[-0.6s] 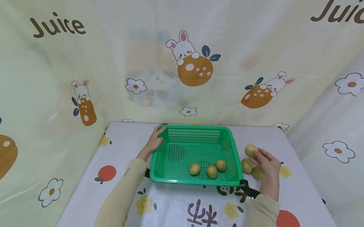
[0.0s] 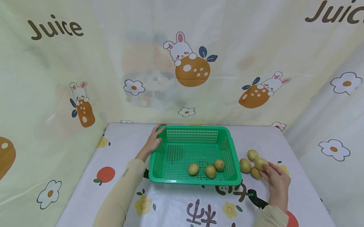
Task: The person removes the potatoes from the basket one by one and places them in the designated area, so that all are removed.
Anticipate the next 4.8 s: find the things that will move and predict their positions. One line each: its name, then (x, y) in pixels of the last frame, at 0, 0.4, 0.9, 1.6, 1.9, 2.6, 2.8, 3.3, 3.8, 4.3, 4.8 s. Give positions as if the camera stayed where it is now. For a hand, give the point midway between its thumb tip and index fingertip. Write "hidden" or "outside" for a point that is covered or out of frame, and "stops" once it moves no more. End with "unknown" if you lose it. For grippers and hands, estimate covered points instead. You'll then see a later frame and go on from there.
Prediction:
yellow potato: (261, 164) (269, 170) (270, 176) stops
right hand: (267, 161) (274, 166) (276, 172) (275, 172) (275, 166) (257, 146) (253, 141) (227, 134) (216, 137) (215, 144) (215, 151)

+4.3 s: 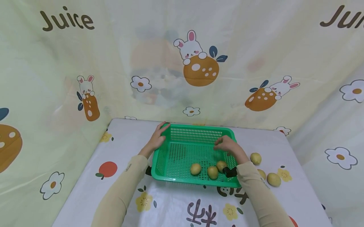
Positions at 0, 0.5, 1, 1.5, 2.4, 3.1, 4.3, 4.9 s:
brownish yellow potato: (221, 166) (221, 166) (221, 166) (216, 162) (215, 137) (221, 135) (239, 130) (243, 134)
right hand: (219, 145) (218, 152) (218, 160) (218, 157) (221, 132) (228, 130) (246, 126) (249, 130)

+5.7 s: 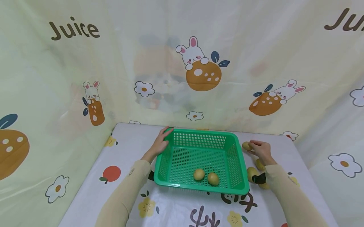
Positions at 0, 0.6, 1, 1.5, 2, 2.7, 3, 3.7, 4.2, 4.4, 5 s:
brownish yellow potato: (247, 146) (245, 151) (245, 151) (246, 156) stops
right hand: (253, 141) (251, 145) (251, 145) (248, 137) (242, 135) (229, 142) (223, 150) (216, 164) (214, 173) (215, 175) (216, 171)

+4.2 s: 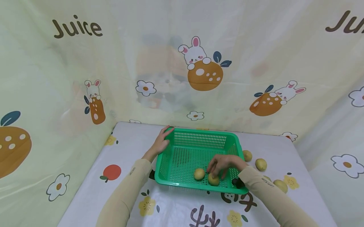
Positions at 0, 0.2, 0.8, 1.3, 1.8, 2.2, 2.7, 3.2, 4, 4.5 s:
yellow potato: (214, 179) (214, 180) (213, 176) (212, 166) (214, 151) (217, 145) (224, 141) (233, 137) (248, 136) (253, 141)
right hand: (215, 172) (215, 174) (216, 171) (216, 160) (219, 147) (223, 141) (230, 137) (240, 132) (254, 133) (259, 138)

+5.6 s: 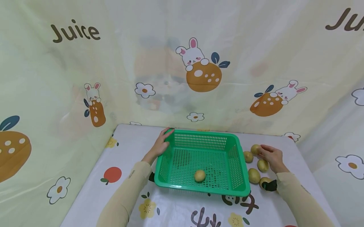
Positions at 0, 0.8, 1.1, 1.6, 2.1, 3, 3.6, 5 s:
right hand: (263, 146) (265, 147) (262, 143) (245, 137) (235, 135) (211, 159) (205, 169) (208, 157)

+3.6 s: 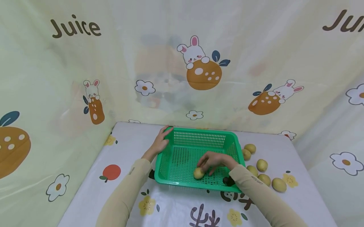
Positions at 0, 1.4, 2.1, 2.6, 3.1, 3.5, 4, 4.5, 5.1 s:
yellow potato: (199, 173) (198, 171) (198, 171) (196, 175) (196, 177) (196, 177) (200, 168) (208, 158) (220, 149)
right hand: (205, 166) (207, 155) (205, 168) (201, 168) (201, 171) (201, 171) (206, 164) (214, 153) (225, 146)

